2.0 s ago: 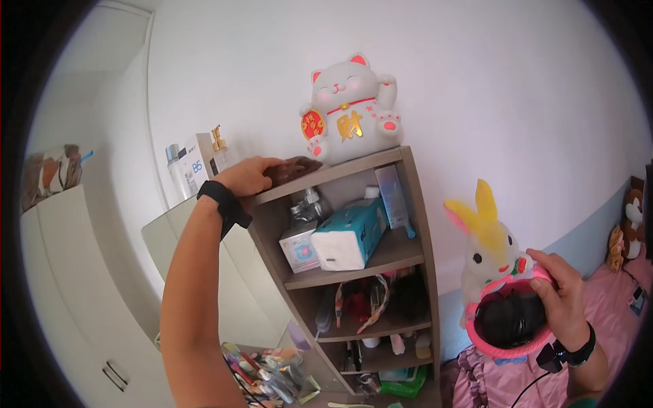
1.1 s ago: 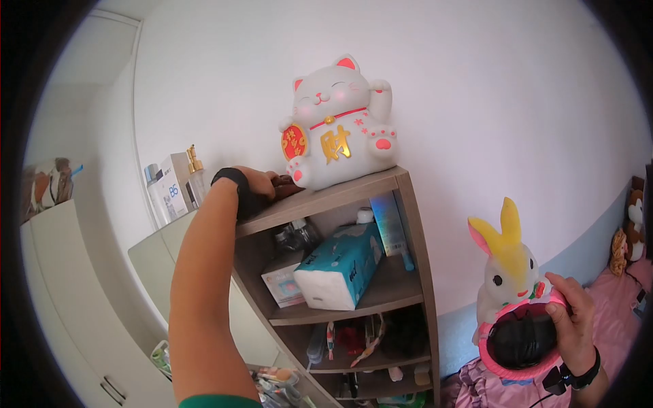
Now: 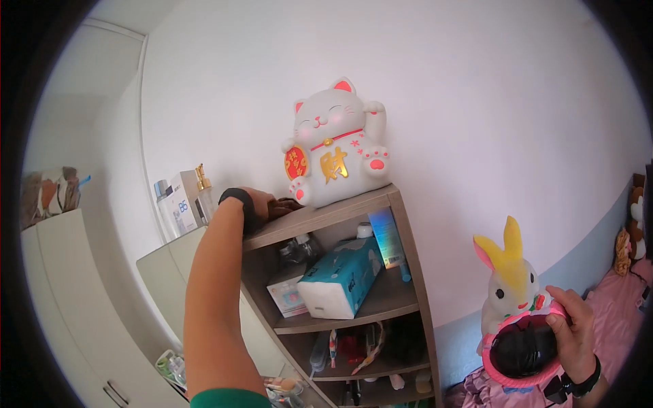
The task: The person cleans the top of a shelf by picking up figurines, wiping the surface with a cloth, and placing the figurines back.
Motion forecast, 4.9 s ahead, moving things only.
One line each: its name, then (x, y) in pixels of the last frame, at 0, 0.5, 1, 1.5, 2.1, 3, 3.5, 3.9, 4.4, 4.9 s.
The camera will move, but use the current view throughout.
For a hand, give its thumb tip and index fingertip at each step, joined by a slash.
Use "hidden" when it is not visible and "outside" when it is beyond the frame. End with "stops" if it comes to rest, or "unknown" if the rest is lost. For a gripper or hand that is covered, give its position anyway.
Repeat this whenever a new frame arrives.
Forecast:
brown cloth: (281, 208) (283, 207) (276, 211) (246, 224) (185, 251) outside outside hidden outside outside
rabbit figurine with pink basket: (516, 311) (510, 317) (503, 328) (497, 349) (465, 380) (434, 406) outside outside outside outside
left hand: (262, 217)/(271, 207) (267, 215)/(297, 206) (266, 224)/(298, 203) (230, 244)/(258, 215) (165, 264)/(185, 225) outside outside unknown
right hand: (548, 319)/(551, 295) (545, 322)/(547, 298) (543, 335)/(545, 307) (544, 348)/(544, 319) (522, 380)/(522, 347) (489, 404)/(493, 373) outside outside outside outside

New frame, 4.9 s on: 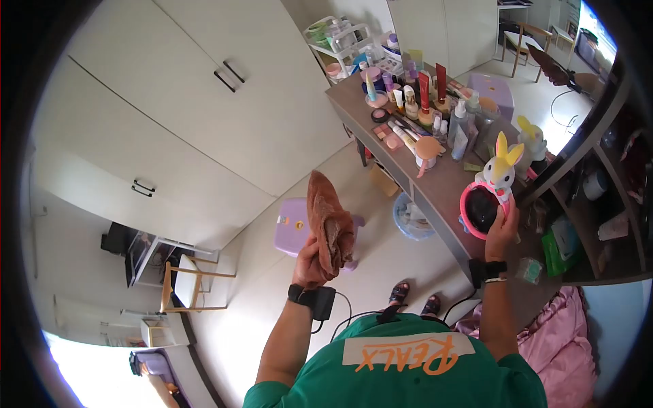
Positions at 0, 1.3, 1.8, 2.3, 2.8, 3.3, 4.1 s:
brown cloth: (330, 226) (340, 216) (352, 212) (347, 213) (361, 219) (359, 222) (330, 213)
left hand: (319, 239)/(327, 220) (332, 225)/(347, 209) (336, 222)/(344, 205) (348, 208)/(347, 200) (331, 207)/(343, 206) (315, 201)/(324, 200) (318, 175)/(328, 181)
right hand: (500, 206)/(509, 194) (358, 220)/(362, 217) (374, 200)/(374, 199) (360, 214)/(361, 193) (391, 197)/(380, 196) (392, 201)/(386, 201) (363, 220)/(359, 211)

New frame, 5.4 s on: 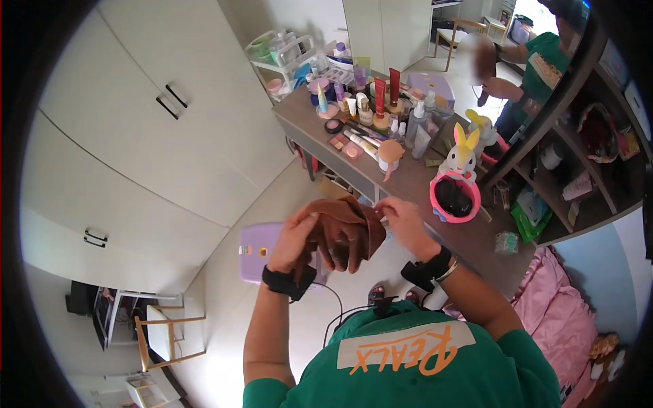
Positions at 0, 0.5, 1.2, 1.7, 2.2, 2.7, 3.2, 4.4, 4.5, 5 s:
brown cloth: (344, 231) (353, 233) (345, 222) (393, 205) (499, 171) hidden hidden hidden hidden hidden
left hand: (316, 211)/(328, 206) (328, 229)/(340, 223) (306, 206)/(326, 200) (358, 192)/(361, 177) (485, 144)/(503, 158) unknown
right hand: (383, 209)/(379, 203) (374, 212)/(371, 206) (386, 211)/(374, 202) (430, 189)/(415, 181) (483, 211)/(510, 134) unknown

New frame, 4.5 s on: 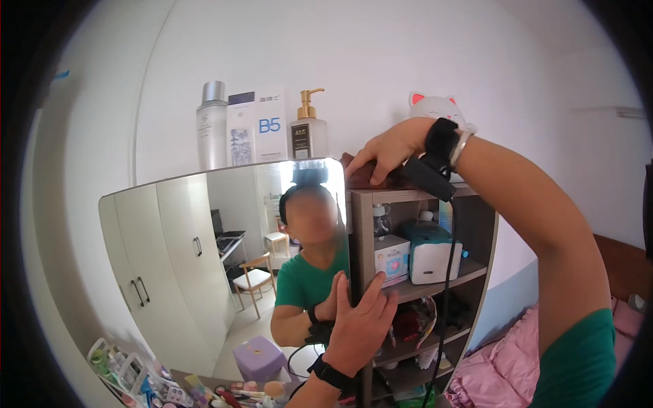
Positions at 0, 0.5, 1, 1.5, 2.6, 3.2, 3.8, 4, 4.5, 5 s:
brown cloth: (365, 173) (372, 175) (373, 176) (367, 178) (379, 177) (410, 157) (394, 187) (472, 191) (471, 188) (528, 190)
left hand: (383, 314)/(392, 297) (386, 314)/(390, 295) (385, 312)/(393, 293) (387, 314)/(392, 294) (387, 311)/(394, 294) (385, 310)/(397, 297) (385, 308)/(398, 295) (384, 309)/(398, 296) (382, 311)/(400, 296) (434, 261)/(427, 209)
right hand: (375, 186)/(348, 181) (365, 183)/(360, 180) (375, 186)/(360, 180) (356, 185)/(342, 185) (384, 184)/(362, 175) (431, 146)/(398, 135) (407, 202)/(385, 187) (486, 203)/(463, 189) (488, 213)/(477, 204) (528, 191)/(524, 177)

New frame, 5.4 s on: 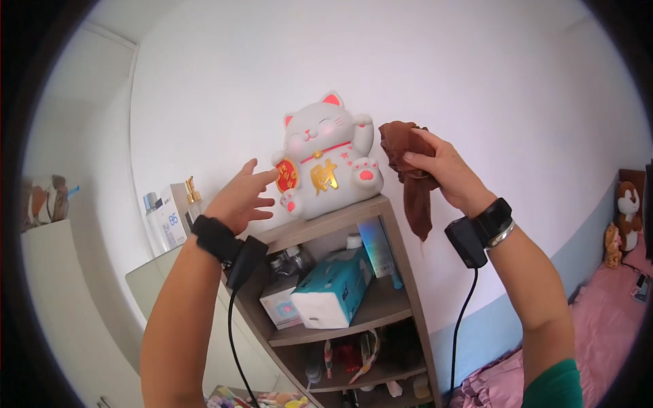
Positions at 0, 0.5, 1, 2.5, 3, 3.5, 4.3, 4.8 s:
brown cloth: (408, 163) (394, 168) (383, 164) (357, 204) (356, 172) (267, 235) (318, 222) (333, 210)
white lucky cat figurine: (325, 159) (323, 161) (301, 170) (246, 167) (240, 165) (202, 180) (209, 182) (218, 186)
left hand: (280, 168)/(253, 166) (288, 156)/(287, 163) (275, 159)/(249, 155) (244, 153)/(200, 144) (242, 149)/(194, 144) (191, 153)/(158, 147) (194, 149)/(161, 138) (206, 155)/(175, 146)
right hand: (408, 156)/(402, 139) (392, 163)/(379, 147) (386, 171)/(371, 154) (357, 205)/(351, 206) (362, 162)/(353, 164) (272, 239)/(255, 240) (320, 224)/(311, 227) (337, 213)/(327, 217)

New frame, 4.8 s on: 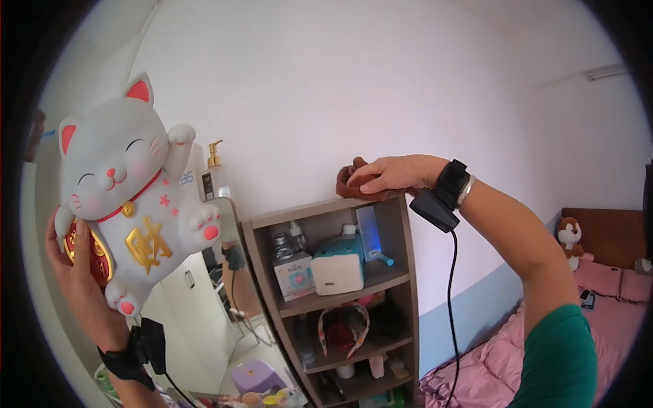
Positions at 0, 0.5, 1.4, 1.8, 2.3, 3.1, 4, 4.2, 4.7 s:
brown cloth: (359, 183) (255, 209) (495, 218) (499, 247) (516, 252) (503, 271) (496, 279) (492, 282) (488, 285)
white lucky cat figurine: (133, 204) (123, 221) (136, 185) (303, 109) (357, 128) (356, 134) (366, 137) (359, 136) (355, 138)
left hand: (75, 222)/(69, 208) (69, 226)/(63, 218) (69, 232)/(56, 205) (261, 85)/(214, 84) (333, 107)/(292, 98) (335, 114)/(296, 104) (368, 155)/(315, 127) (354, 154)/(316, 135) (348, 158)/(317, 138)
right hand: (362, 190)/(352, 189) (268, 233)/(249, 229) (526, 208)/(511, 197) (525, 241)/(511, 227) (537, 247)/(526, 233) (524, 263)/(508, 250) (515, 273)/(500, 262) (510, 275)/(496, 264) (505, 278)/(493, 267)

